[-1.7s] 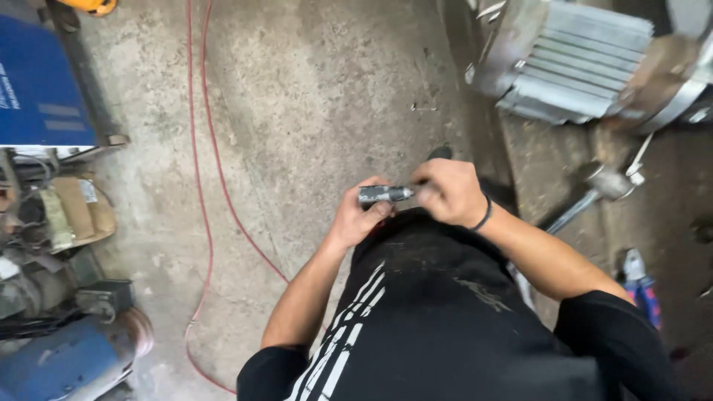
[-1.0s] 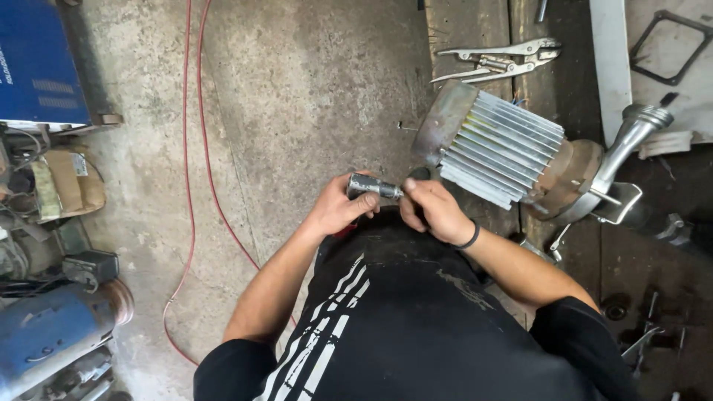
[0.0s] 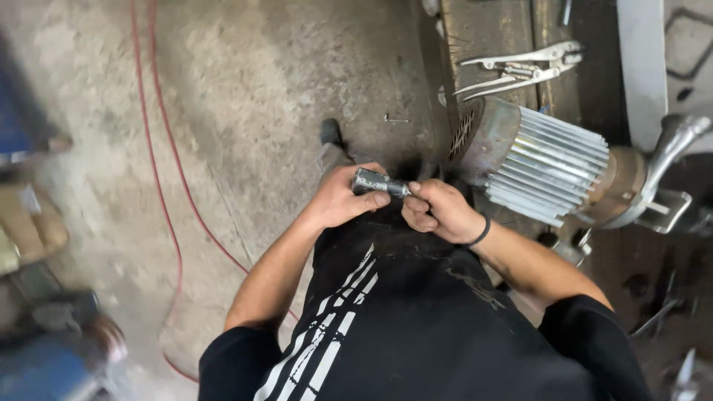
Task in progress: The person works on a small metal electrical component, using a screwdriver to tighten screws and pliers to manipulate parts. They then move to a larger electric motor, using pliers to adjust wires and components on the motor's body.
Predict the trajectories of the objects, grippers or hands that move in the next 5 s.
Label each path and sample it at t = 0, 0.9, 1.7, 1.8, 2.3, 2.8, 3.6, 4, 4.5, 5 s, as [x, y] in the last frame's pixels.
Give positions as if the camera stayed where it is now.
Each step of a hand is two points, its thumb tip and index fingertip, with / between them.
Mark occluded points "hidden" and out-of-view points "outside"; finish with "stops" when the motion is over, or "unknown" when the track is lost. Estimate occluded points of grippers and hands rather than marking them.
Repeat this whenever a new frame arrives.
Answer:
hand rivet gun with red grips: [374, 185] [321, 128] [393, 245] [406, 260] [459, 247] [488, 277] [459, 250] [463, 249] [465, 243] [466, 231]
left hand: [391, 195]/[388, 186] [321, 147]/[338, 149] [397, 267]/[401, 245] [411, 283]/[413, 261] [476, 273]/[481, 244] [462, 279]/[515, 252] [434, 253]/[476, 207] [435, 241]/[483, 204] [436, 234]/[487, 198] [444, 227]/[490, 195]
right hand: [411, 185]/[427, 207] [338, 156]/[328, 178] [429, 294]/[425, 253] [441, 292]/[434, 272] [419, 261]/[462, 253] [430, 286]/[436, 285] [420, 303]/[431, 285] [419, 292]/[429, 276] [421, 287]/[431, 271] [426, 273]/[431, 259]

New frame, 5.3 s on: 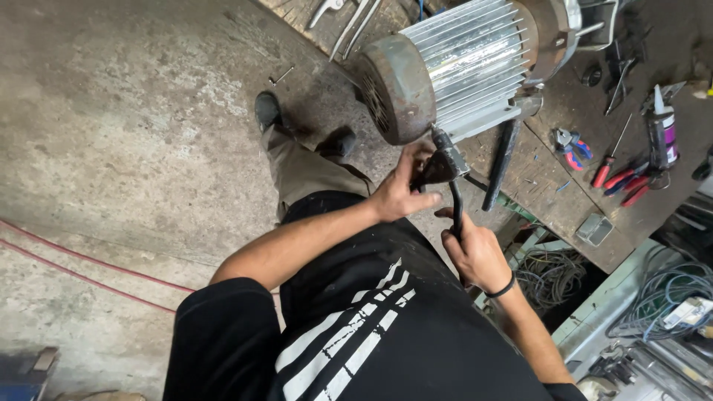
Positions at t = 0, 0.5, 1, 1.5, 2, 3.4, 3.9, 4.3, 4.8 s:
hand rivet gun with red grips: [448, 178] [447, 180] [434, 180] [430, 173] [431, 162] [445, 175] [450, 171] [471, 206] [467, 196]
left hand: [439, 195]/[433, 145] [468, 204]/[441, 166] [461, 199]/[432, 169] [462, 205]/[431, 183] [452, 202]/[435, 189] [434, 186]/[428, 195] [446, 185]/[437, 185] [517, 172]/[517, 175] [543, 135]/[523, 146]
right hand: [446, 234]/[441, 217] [435, 245]/[441, 191] [431, 248]/[424, 186] [423, 227]/[423, 177] [411, 218]/[413, 209] [464, 270]/[474, 270] [473, 262]/[493, 270] [477, 260]/[496, 257] [488, 268]/[511, 265]

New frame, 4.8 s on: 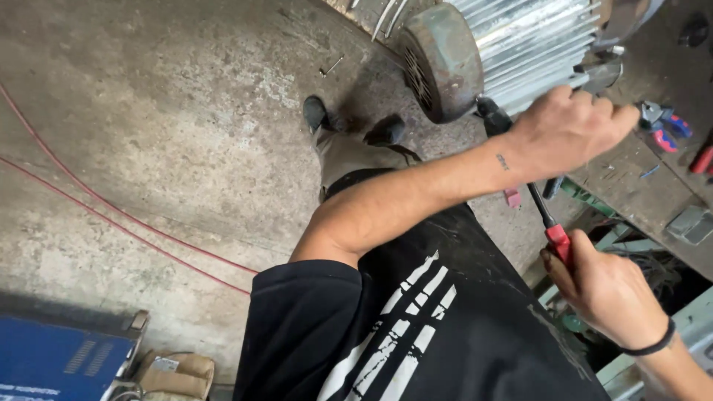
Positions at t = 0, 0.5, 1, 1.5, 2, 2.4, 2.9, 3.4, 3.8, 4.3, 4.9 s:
hand rivet gun with red grips: [528, 185] [512, 186] [488, 171] [479, 157] [488, 154] [471, 158] [425, 135] [435, 181] [429, 177] [441, 204] [369, 223]
left hand: [626, 113]/[600, 127] [616, 112]/[598, 125] [567, 212]/[583, 178] [515, 210]/[483, 170] [514, 212]/[480, 168] [517, 207]/[482, 163] [480, 175]/[461, 168] [485, 219]/[440, 197] [424, 208]/[433, 210] [405, 223]/[423, 226] [355, 270]/[371, 279]
right hand: [550, 263]/[579, 262] [513, 245]/[519, 177] [489, 229]/[481, 170] [488, 232]/[472, 163] [486, 234]/[473, 198] [476, 234]/[462, 190] [456, 203]/[460, 179] [483, 221]/[482, 203] [456, 237]/[455, 238] [488, 301]/[506, 311] [414, 354]/[405, 328]

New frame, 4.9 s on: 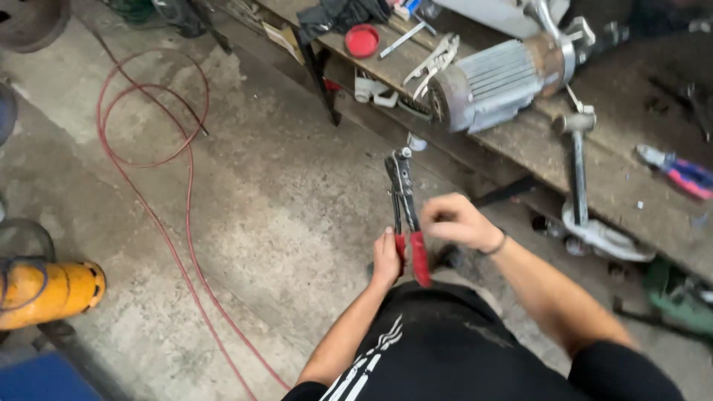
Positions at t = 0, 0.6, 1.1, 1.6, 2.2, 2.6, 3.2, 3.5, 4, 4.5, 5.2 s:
hand rivet gun with red grips: [405, 209] [397, 163] [386, 105] [387, 70] outside outside stops
finned electric pump motor: [499, 82] [499, 82] [499, 82] [499, 82] [499, 82] [499, 82] [499, 82] [499, 82] [484, 83] [488, 85] [496, 101]
left hand: [389, 230]/[403, 249] [385, 216]/[381, 233] [372, 142]/[375, 151] [362, 76]/[374, 94] outside outside [344, 58]/[353, 66] [381, 62]/[388, 73] [429, 75]/[433, 80] [438, 64]/[445, 68] [431, 87]/[431, 111]
right hand: [426, 230]/[422, 228] [364, 233]/[378, 208] [373, 89]/[381, 69] outside [333, 42]/[340, 36] [334, 89]/[346, 91] [361, 107]/[372, 113] [455, 131]/[464, 141] [526, 34]/[528, 31] outside [538, 18]/[539, 10]

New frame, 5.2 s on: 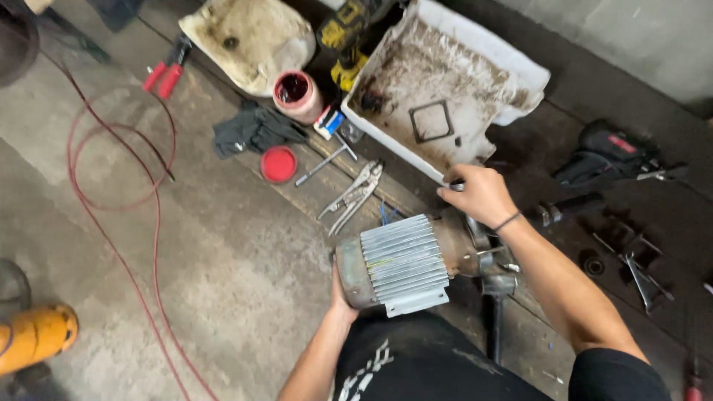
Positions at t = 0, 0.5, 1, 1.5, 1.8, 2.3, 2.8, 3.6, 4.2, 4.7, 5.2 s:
finned electric pump motor: [405, 263] [417, 270] [404, 242] [411, 247] [402, 247] [401, 245] [413, 246] [444, 272] [445, 269] [444, 266] [432, 250]
metal hammer with dark handle: [496, 312] [496, 312] [496, 312] [496, 312] [493, 282] [528, 297] [564, 314] stops
left hand: [331, 251]/[345, 254] [346, 238]/[360, 251] [331, 238]/[344, 224] [367, 238]/[369, 225] [385, 210]/[372, 220] [355, 217]/[357, 219] [347, 219]/[362, 220] [389, 239]/[405, 243] [428, 232]/[431, 228] [433, 218]/[420, 221] [432, 203]/[418, 206]
right hand: [443, 193]/[448, 179] [472, 219]/[491, 201] [468, 240]/[502, 200] [484, 249]/[520, 223] [475, 273]/[504, 254] [566, 226]/[577, 209] [472, 228]/[490, 245] [513, 320]/[512, 334] [523, 314]/[535, 316] [513, 317]/[532, 315] [488, 303]/[515, 301]

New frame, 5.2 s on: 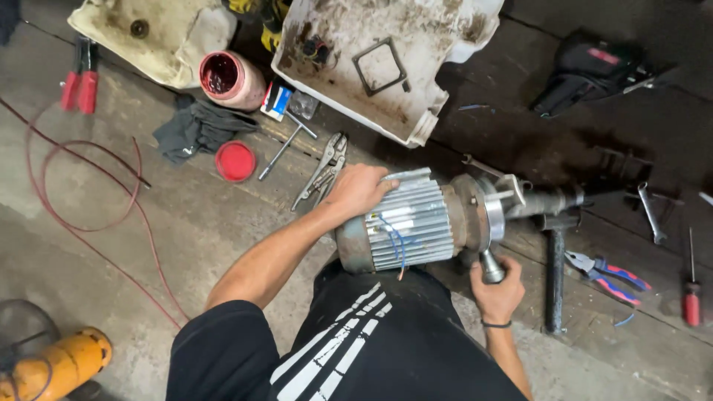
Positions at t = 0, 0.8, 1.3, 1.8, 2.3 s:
finned electric pump motor: [410, 223] [410, 230] [411, 230] [403, 241] [409, 251]
left hand: [396, 182]/[384, 185] [391, 205]/[388, 195] [388, 203]/[389, 193] [380, 209]/[388, 184] [376, 233]/[377, 237]
right hand: [475, 264]/[502, 257] [455, 271]/[496, 263] [331, 256]/[333, 265] [401, 371]/[391, 363] [425, 246]/[439, 238]

